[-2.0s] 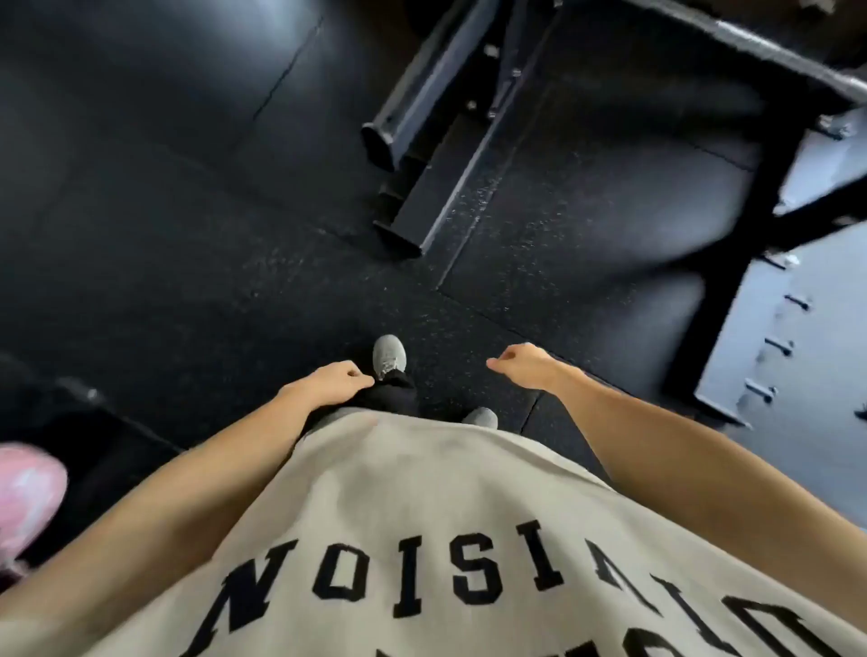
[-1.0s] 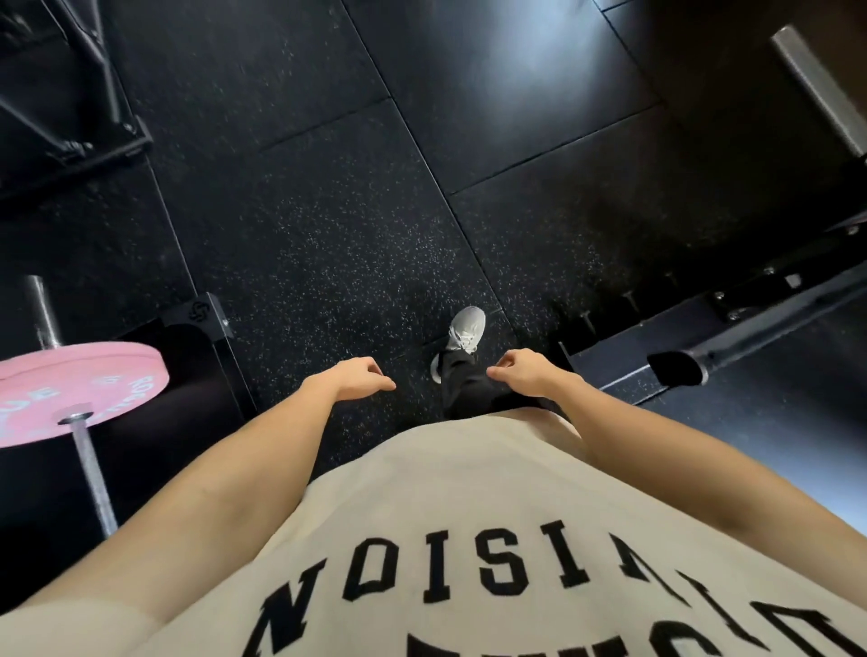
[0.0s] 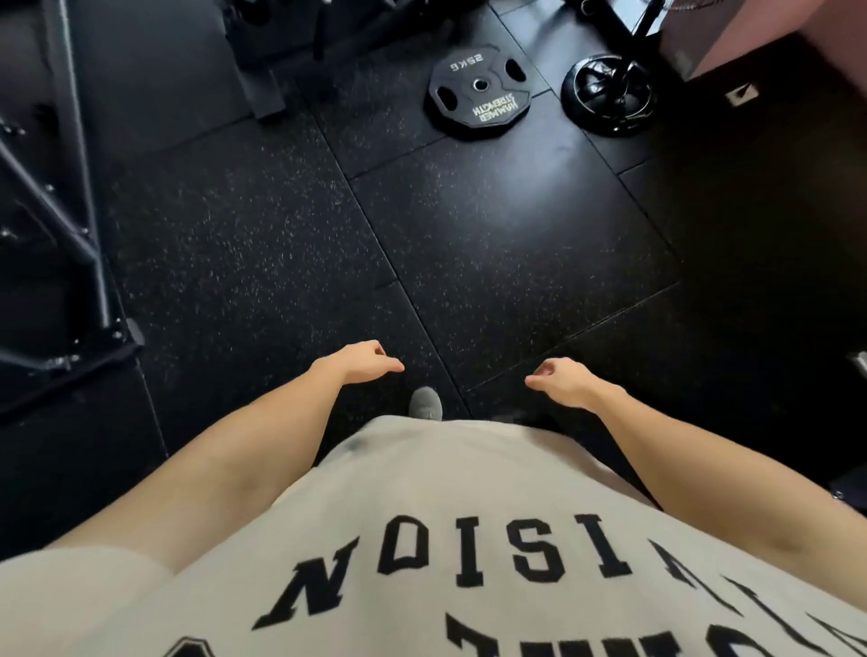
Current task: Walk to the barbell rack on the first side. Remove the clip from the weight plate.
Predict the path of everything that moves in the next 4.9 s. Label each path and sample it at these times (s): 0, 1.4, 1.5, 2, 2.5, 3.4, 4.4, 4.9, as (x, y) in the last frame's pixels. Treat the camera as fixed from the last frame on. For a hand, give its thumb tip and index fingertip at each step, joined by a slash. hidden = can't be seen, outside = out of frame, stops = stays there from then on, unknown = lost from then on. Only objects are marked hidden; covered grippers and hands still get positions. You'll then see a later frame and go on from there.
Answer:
left hand: (402, 365)/(385, 362) outside outside (737, 41)/(741, 54) (851, 93)/(854, 115) outside outside outside
right hand: (525, 378)/(536, 380) (660, 14)/(658, 38) (675, 22)/(670, 45) (709, 106)/(689, 130) (758, 148)/(738, 173) outside outside outside

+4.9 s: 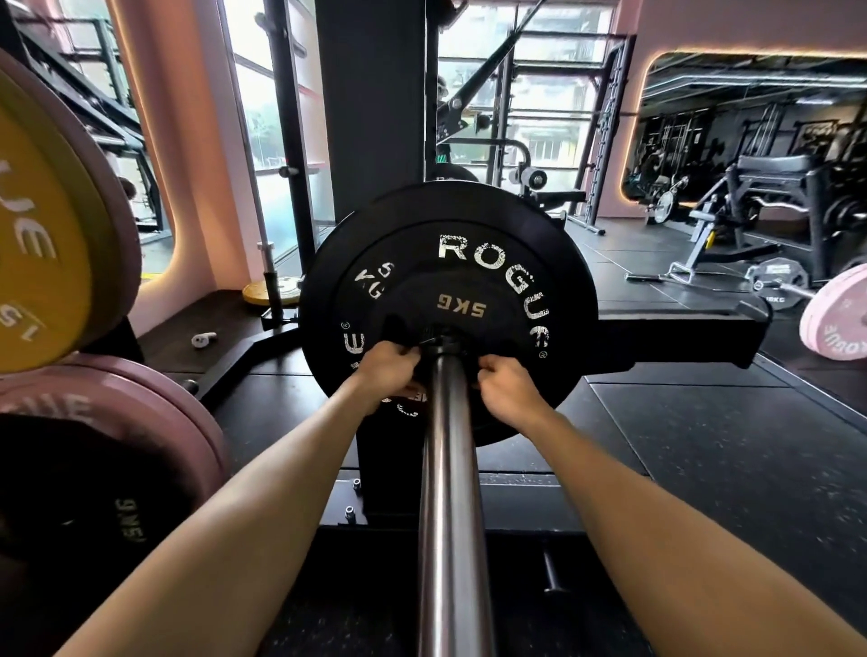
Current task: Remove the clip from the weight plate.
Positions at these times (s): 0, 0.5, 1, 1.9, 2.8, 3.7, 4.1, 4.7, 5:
black barbell collar clip: (446, 350) (446, 349) (451, 348) (444, 347) (453, 375) outside outside (762, 333) (708, 267)
left hand: (417, 351)/(422, 367) (417, 342)/(423, 355) (439, 325)/(416, 340) (441, 324)/(411, 342) (428, 356)/(408, 369) (424, 646)/(433, 632) (514, 618)/(510, 619) (763, 356)/(657, 265) (698, 288)/(656, 241)
right hand: (485, 371)/(477, 363) (482, 386)/(470, 381) (470, 334)/(471, 368) (447, 315)/(464, 335) (496, 359)/(494, 396) outside outside outside/(833, 273) (783, 246)/(767, 250)

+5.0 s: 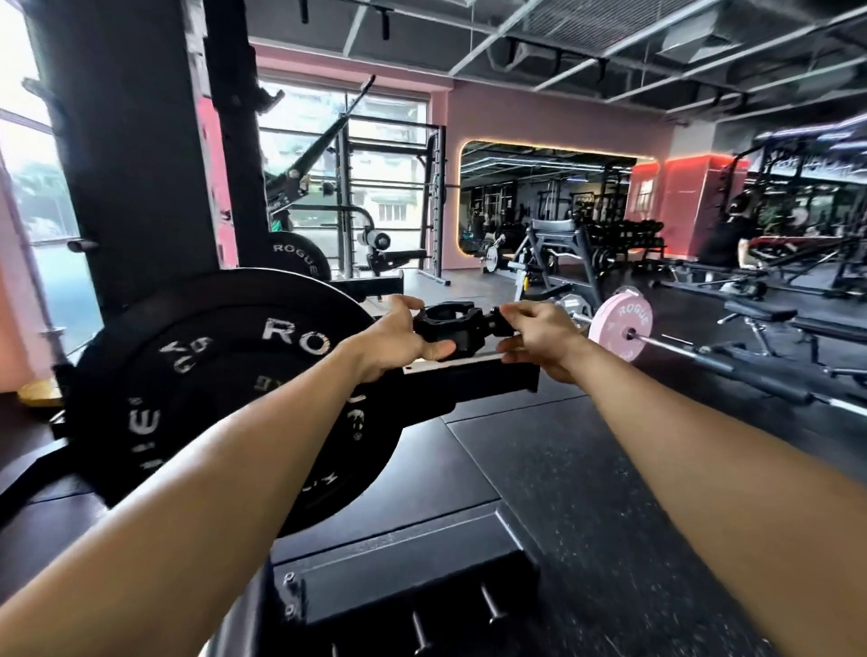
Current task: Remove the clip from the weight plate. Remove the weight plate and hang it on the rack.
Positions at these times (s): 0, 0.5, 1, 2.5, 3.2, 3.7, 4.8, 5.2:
black barbell collar clip: (457, 328) (468, 337) (460, 349) stops
small black Hammer Strength 5 kg plate: (251, 427) (251, 427) (251, 427) (251, 427) (259, 426) (263, 428) outside outside
left hand: (451, 345)/(423, 309) (462, 354)/(440, 327) (455, 361)/(435, 338) (253, 433)/(200, 381) (202, 422)/(163, 387) (191, 423)/(175, 387) outside outside
right hand: (499, 308)/(495, 310) (493, 325)/(492, 331) (486, 340)/(483, 347) (377, 404)/(395, 381) (312, 430)/(346, 402) (324, 427)/(343, 389) (373, 656)/(351, 591) outside

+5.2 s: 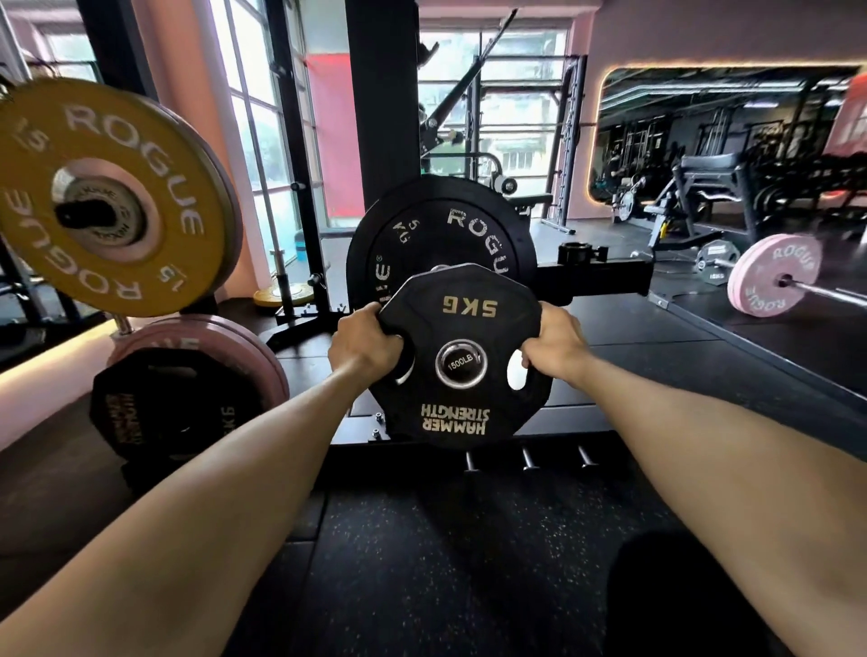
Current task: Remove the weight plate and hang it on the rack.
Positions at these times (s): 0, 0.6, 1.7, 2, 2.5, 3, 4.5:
small black Hammer Strength 5 kg plate: (461, 359) (463, 215) outside outside outside outside outside
left hand: (391, 332)/(392, 324) (386, 180)/(390, 172) outside outside outside outside outside
right hand: (538, 348)/(521, 326) (543, 189)/(532, 187) outside outside outside outside outside

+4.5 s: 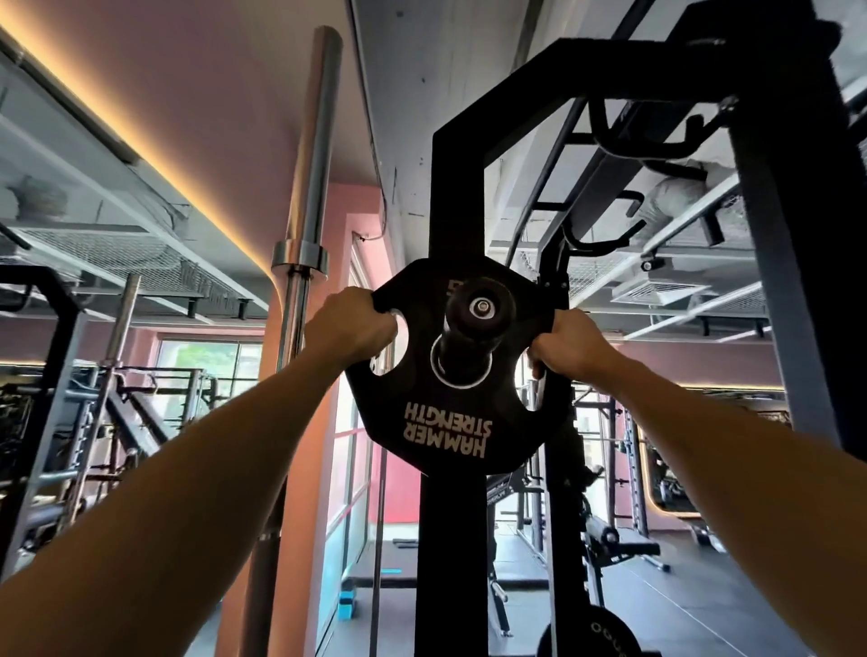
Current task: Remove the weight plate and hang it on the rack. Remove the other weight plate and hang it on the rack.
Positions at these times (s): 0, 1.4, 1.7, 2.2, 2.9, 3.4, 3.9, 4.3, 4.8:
left hand: (383, 328)/(377, 335) outside/(440, 622) outside unknown
right hand: (541, 359)/(533, 370) outside/(642, 622) outside unknown

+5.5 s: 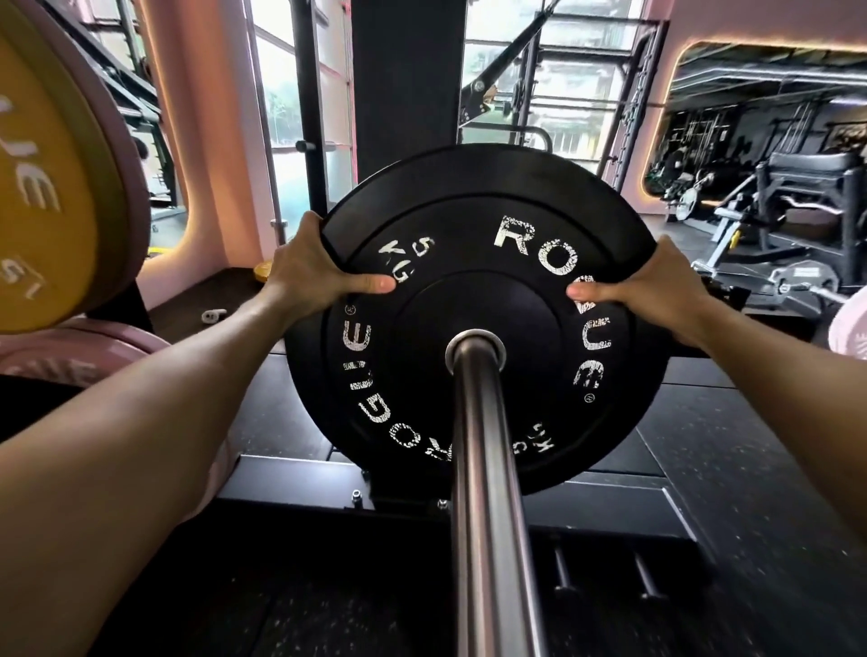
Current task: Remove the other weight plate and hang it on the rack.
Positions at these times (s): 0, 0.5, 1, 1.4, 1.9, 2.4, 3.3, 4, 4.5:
large black Rogue 5 kg bumper plate: (475, 339) (482, 430) (496, 567) (519, 526) hidden hidden hidden hidden outside
left hand: (400, 285)/(336, 235) (338, 408)/(245, 302) outside/(67, 415) unknown
right hand: (566, 295)/(605, 257) (663, 436)/(692, 340) outside unknown

